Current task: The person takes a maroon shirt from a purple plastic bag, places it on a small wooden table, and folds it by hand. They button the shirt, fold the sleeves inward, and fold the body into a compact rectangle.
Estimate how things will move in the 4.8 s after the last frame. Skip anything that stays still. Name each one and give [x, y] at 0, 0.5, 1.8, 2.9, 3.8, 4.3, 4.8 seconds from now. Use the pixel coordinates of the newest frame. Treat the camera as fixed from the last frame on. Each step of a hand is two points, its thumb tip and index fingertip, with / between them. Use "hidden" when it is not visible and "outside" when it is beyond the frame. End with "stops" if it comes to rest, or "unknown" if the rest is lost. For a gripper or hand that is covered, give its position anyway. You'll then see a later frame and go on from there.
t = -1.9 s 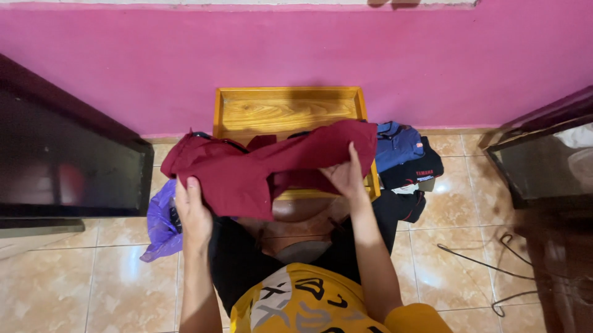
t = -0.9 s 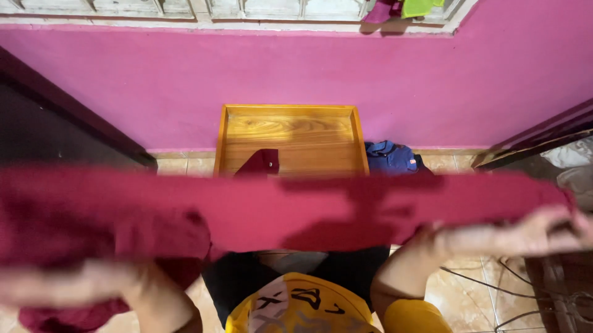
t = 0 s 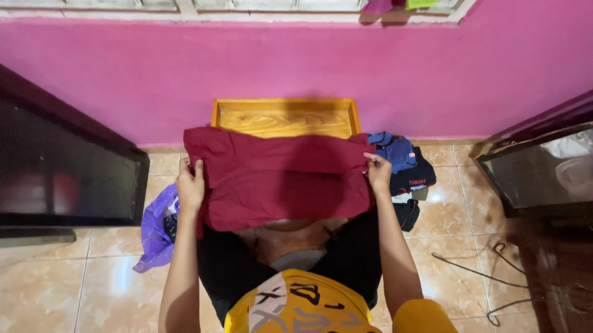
maroon shirt: [280, 178] [281, 177] [282, 178] [286, 173] [282, 159] [279, 157] [277, 159]
left hand: [199, 161]/[196, 159] [201, 189]/[194, 181] [222, 170]/[223, 167] [219, 135]/[213, 135] [227, 229]/[214, 228] [253, 223]/[230, 198] [205, 207]/[210, 209]
right hand: [369, 162]/[364, 152] [371, 154]/[367, 149] [326, 154]/[324, 143] [359, 149]/[365, 151] [352, 195]/[352, 193] stops

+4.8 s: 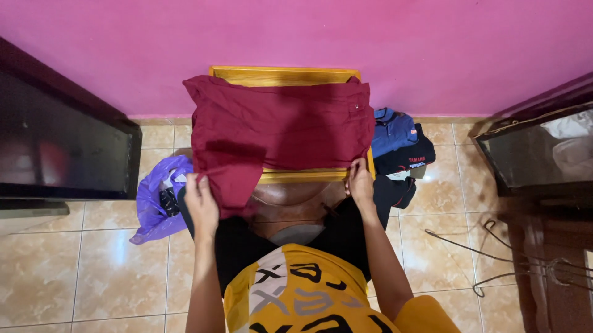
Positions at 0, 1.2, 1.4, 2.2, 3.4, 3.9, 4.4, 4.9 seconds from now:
maroon shirt: [276, 131] [263, 149] [264, 138] [276, 126] [276, 133] [274, 134] [266, 135] [255, 135]
left hand: [201, 178]/[207, 181] [153, 190]/[143, 183] [154, 120]/[143, 115] [251, 125]/[253, 119] [291, 166]/[300, 144] [341, 165]/[337, 139] [327, 139]/[319, 133] [309, 141]/[290, 138]
right hand: [354, 167]/[350, 167] [371, 162]/[371, 158] [366, 141]/[369, 148] [303, 142]/[274, 157] [366, 143]/[378, 133] [346, 131]/[352, 126] [340, 134]/[347, 126] [305, 163]/[303, 137]

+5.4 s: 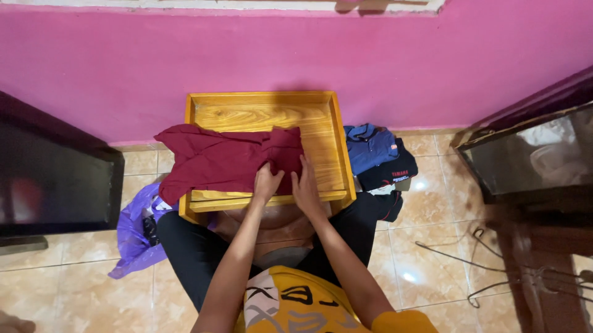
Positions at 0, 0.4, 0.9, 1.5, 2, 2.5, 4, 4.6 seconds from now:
maroon shirt: [232, 162] [230, 163] [230, 162] [220, 164] stops
left hand: [283, 170]/[276, 165] [284, 176]/[278, 151] [304, 194]/[288, 161] [254, 184]/[256, 171] [241, 171]/[251, 157] [247, 165]/[248, 159] [243, 162]/[244, 157] [247, 163]/[248, 164]
right hand: [295, 170]/[299, 156] [287, 174]/[294, 154] [301, 162]/[303, 150] [263, 162]/[262, 152] [252, 176]/[251, 155] [256, 157]/[253, 154] [247, 161]/[250, 155] [256, 162]/[258, 157]

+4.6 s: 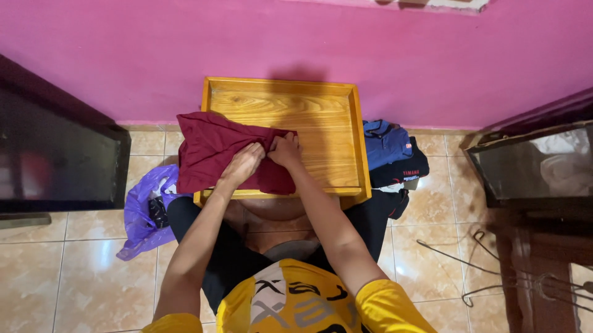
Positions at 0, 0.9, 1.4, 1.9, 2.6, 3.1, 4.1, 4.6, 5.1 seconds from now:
left hand: [262, 156]/[262, 157] [260, 160]/[263, 160] [287, 160]/[287, 151] [284, 163]/[283, 154] [284, 164]/[289, 155] [284, 165]/[285, 159] [288, 150]/[282, 150] [287, 145]/[285, 146] [291, 196]/[283, 169]
right hand: [270, 155]/[272, 151] [268, 153]/[271, 150] [295, 162]/[293, 150] [286, 165]/[289, 154] [287, 168]/[290, 159] [288, 166]/[290, 160] [287, 161]/[287, 161] [287, 164]/[287, 164] [294, 160]/[291, 158]

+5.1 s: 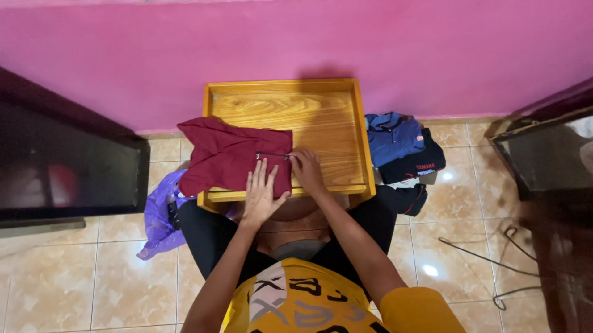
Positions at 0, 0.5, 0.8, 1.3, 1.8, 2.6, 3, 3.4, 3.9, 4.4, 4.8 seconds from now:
maroon shirt: [235, 158] [235, 155] [255, 156] [252, 152] [253, 148] [256, 146] [255, 148] [250, 147] [257, 152] [279, 148] [284, 145]
left hand: [288, 194]/[277, 167] [290, 194]/[284, 161] [301, 188]/[297, 158] [267, 177]/[262, 171] [277, 160]/[283, 145] [283, 154]/[291, 143] [277, 171]/[282, 157] [270, 172]/[256, 159] [246, 185]/[232, 182] [269, 161]/[269, 155] [279, 156]/[275, 151]
right hand: [290, 157]/[287, 156] [282, 161]/[294, 155] [298, 163]/[304, 147] [275, 165]/[276, 147] [258, 190]/[265, 163] [263, 194]/[269, 166] [281, 183]/[286, 164] [278, 154]/[277, 145] [262, 182]/[258, 160] [281, 170]/[272, 159] [280, 169]/[279, 151]

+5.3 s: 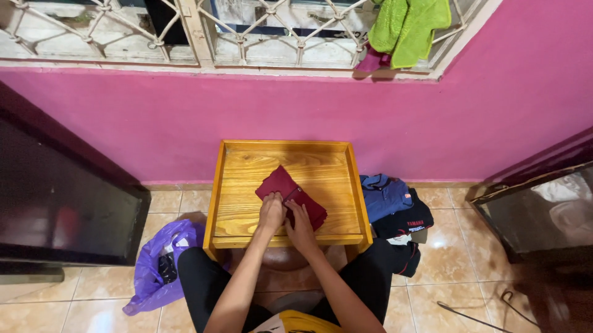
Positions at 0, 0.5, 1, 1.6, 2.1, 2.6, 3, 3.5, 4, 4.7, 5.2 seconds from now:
maroon shirt: [291, 198] [291, 199] [290, 198] [292, 200] [289, 201] [290, 201] [290, 203] [290, 203] [289, 201] [277, 203] [277, 204]
left hand: [284, 207]/[281, 203] [279, 211]/[278, 194] [279, 209]/[281, 209] [300, 191]/[296, 182] [296, 191]/[294, 187] [299, 195]/[304, 183] [303, 193]/[302, 183] [300, 196]/[299, 183] [283, 214]/[282, 205] [257, 220]/[258, 209] [266, 209]/[265, 208]
right hand: [286, 219]/[284, 203] [284, 221]/[283, 208] [285, 220]/[282, 207] [285, 221]/[285, 205] [284, 226]/[280, 208] [286, 217]/[287, 205] [283, 220]/[284, 202] [280, 226]/[281, 204] [303, 210]/[320, 198] [271, 234]/[271, 211] [275, 225]/[276, 214]

